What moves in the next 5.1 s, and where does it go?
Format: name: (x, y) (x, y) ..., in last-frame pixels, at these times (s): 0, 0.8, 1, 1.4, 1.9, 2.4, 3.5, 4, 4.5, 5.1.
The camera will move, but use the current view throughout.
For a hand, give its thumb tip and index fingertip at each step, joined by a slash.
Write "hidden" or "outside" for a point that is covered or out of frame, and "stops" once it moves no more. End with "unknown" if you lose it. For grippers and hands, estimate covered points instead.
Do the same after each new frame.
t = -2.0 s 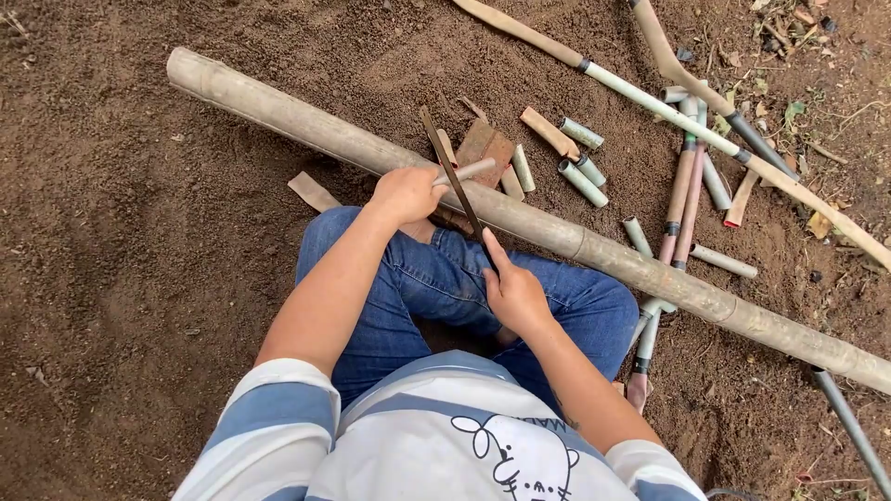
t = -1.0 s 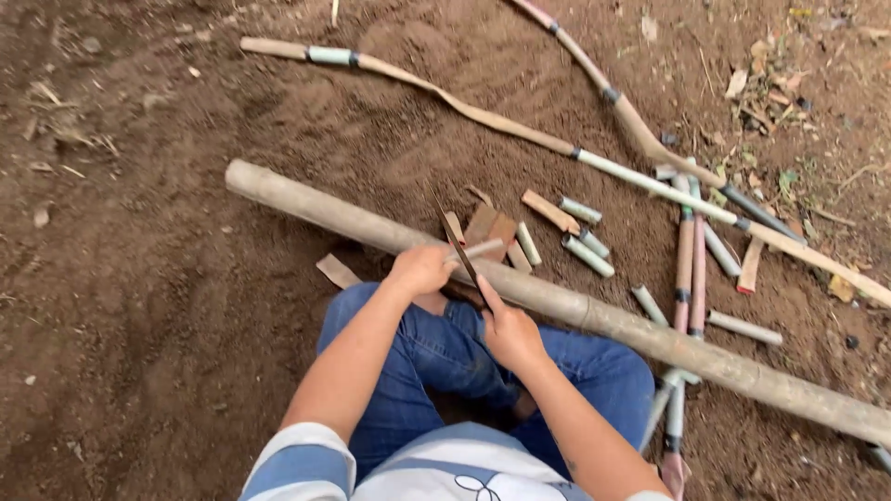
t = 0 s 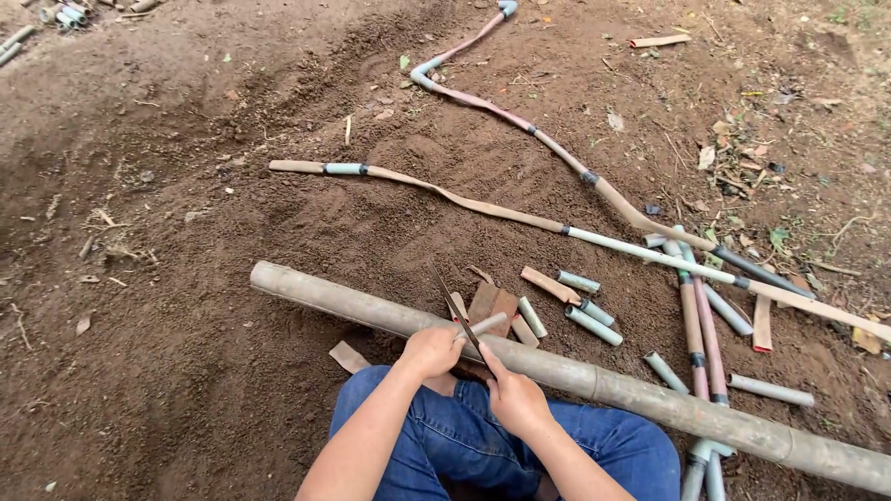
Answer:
dark hacksaw blade: (465, 326) (474, 351) (464, 339) (473, 350) (478, 351) (473, 334) (467, 328) (473, 344) (474, 347) (465, 331)
left hand: (460, 341)/(456, 341) (449, 336)/(443, 337) (449, 340)/(441, 344) (447, 334)/(437, 337) (453, 339)/(443, 344) (458, 339)/(451, 342) (460, 343)/(454, 345) (451, 339)/(447, 344) (448, 326)/(440, 342) (451, 324)/(439, 344)
right hand: (493, 385)/(485, 346) (502, 411)/(494, 368) (492, 395)/(483, 355) (503, 413)/(494, 370) (508, 413)/(499, 369) (504, 400)/(496, 359) (492, 383)/(484, 344) (503, 404)/(494, 362) (498, 410)/(494, 364) (491, 398)/(487, 353)

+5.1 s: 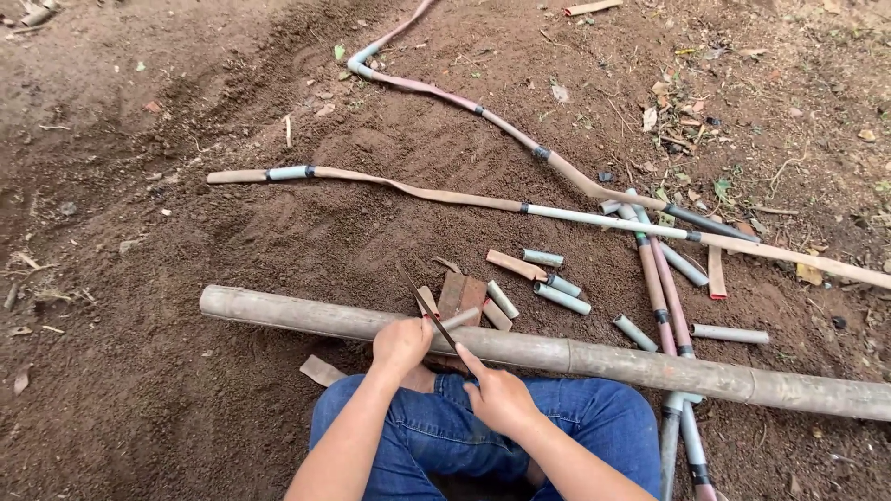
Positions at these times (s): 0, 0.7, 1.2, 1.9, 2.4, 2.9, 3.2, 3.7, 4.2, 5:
right hand: (472, 389)/(463, 345) (464, 377)/(456, 336) (466, 384)/(458, 339) (462, 374)/(455, 332) (467, 389)/(462, 343) (472, 401)/(468, 353) (467, 393)/(464, 345) (459, 382)/(456, 336) (459, 380)/(457, 335) (467, 396)/(467, 348)

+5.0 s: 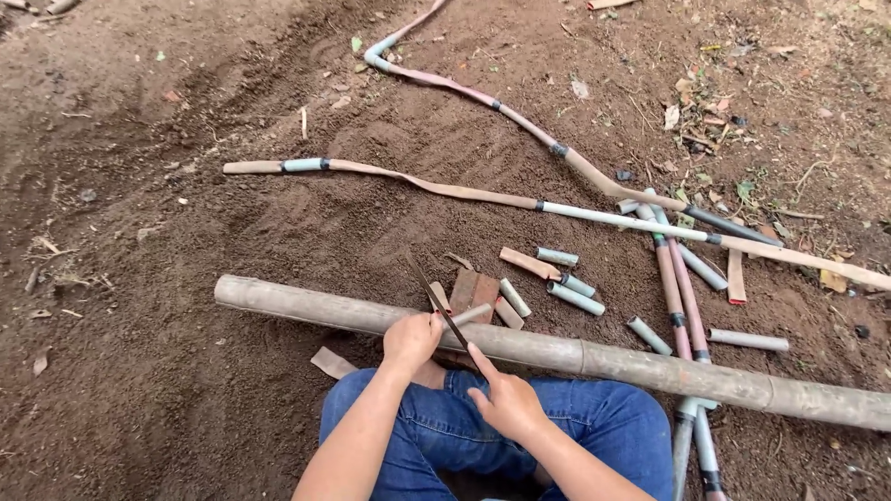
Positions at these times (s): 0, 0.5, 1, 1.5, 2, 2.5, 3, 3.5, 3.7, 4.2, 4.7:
dark hacksaw blade: (451, 323) (446, 318) (446, 316) (451, 318) (453, 328) (460, 336) (458, 338) (456, 333) (463, 348) stops
right hand: (475, 393)/(476, 345) (468, 385)/(468, 337) (466, 377)/(466, 329) (471, 384)/(472, 335) (475, 401)/(477, 351) (482, 414)/(485, 362) (478, 416)/(482, 361) (472, 404)/(476, 349) (482, 428)/(489, 373) (487, 443)/(491, 382) (484, 441)/(489, 381)

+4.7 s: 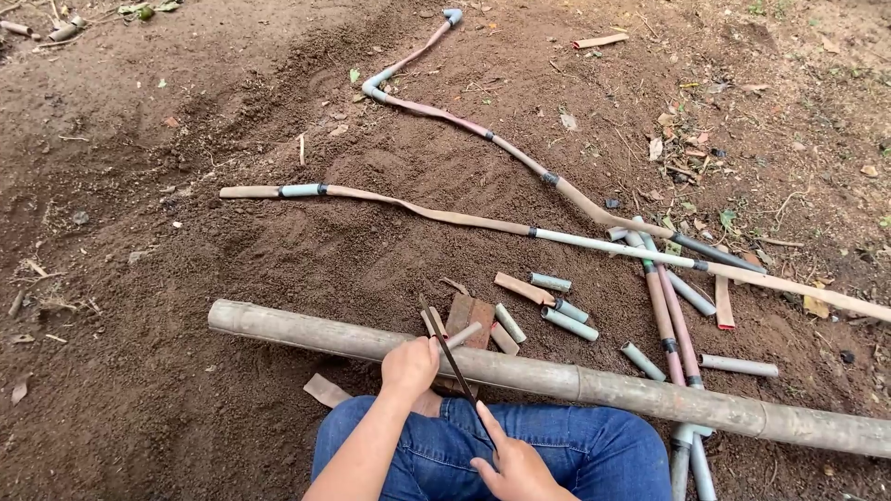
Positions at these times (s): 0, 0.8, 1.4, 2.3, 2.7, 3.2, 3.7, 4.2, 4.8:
dark hacksaw blade: (455, 369) (453, 368) (454, 370) (440, 344) (444, 346) (454, 365) (457, 367) (450, 357) (449, 360)
right hand: (479, 464)/(484, 402) (475, 457)/(481, 397) (477, 454)/(482, 395) (452, 412)/(457, 355) (462, 424)/(467, 369) (476, 446)/(480, 388) (481, 453)/(484, 393) (472, 439)/(475, 382) (471, 441)/(476, 385)

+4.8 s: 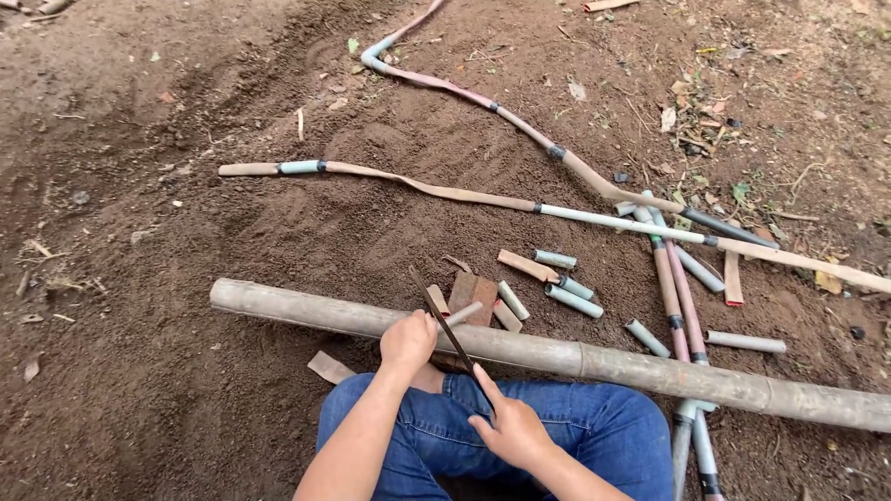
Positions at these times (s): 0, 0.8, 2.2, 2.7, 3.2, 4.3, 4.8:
dark hacksaw blade: (454, 341) (450, 331) (458, 343) (452, 334) (455, 329) (463, 309) (466, 315)
short grey pipe piece: (459, 316) (460, 314) (463, 318) (463, 318) (465, 313) (433, 276) (442, 282)
left hand: (429, 318)/(421, 331) (432, 318)/(424, 334) (432, 319)/(425, 334) (431, 321)/(428, 336) (435, 318)/(429, 332) (412, 291)/(421, 301) (424, 307)/(421, 306)
right hand: (476, 420)/(481, 366) (466, 408)/(473, 353) (480, 423)/(484, 367) (472, 410)/(477, 355) (474, 402)/(479, 348) (488, 384)/(491, 348) (492, 380)/(490, 351)

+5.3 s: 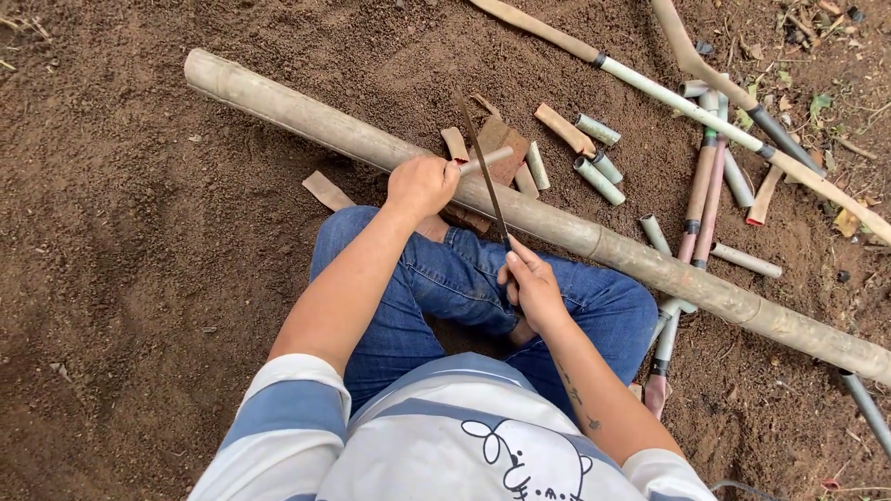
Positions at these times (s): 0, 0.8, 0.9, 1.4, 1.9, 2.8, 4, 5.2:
dark hacksaw blade: (490, 189) (476, 207) (476, 209) (482, 228) (486, 242) (479, 244) (483, 237) (483, 233)
short grey pipe piece: (482, 161) (483, 169) (484, 172) (485, 190) (493, 207) (486, 212) (492, 213) (487, 204)
left hand: (452, 168)/(440, 183) (448, 167)/(439, 189) (453, 167)/(441, 188) (452, 190)/(439, 207) (459, 207)/(447, 222) (455, 210)/(441, 226) (463, 210)/(448, 224) (455, 206)/(441, 218)
right hand: (512, 254)/(508, 234) (505, 261)/(497, 239) (500, 249)/(492, 229) (514, 281)/(500, 259) (511, 292)/(497, 269) (499, 276)/(487, 255) (505, 274)/(492, 254) (508, 312)/(511, 268)

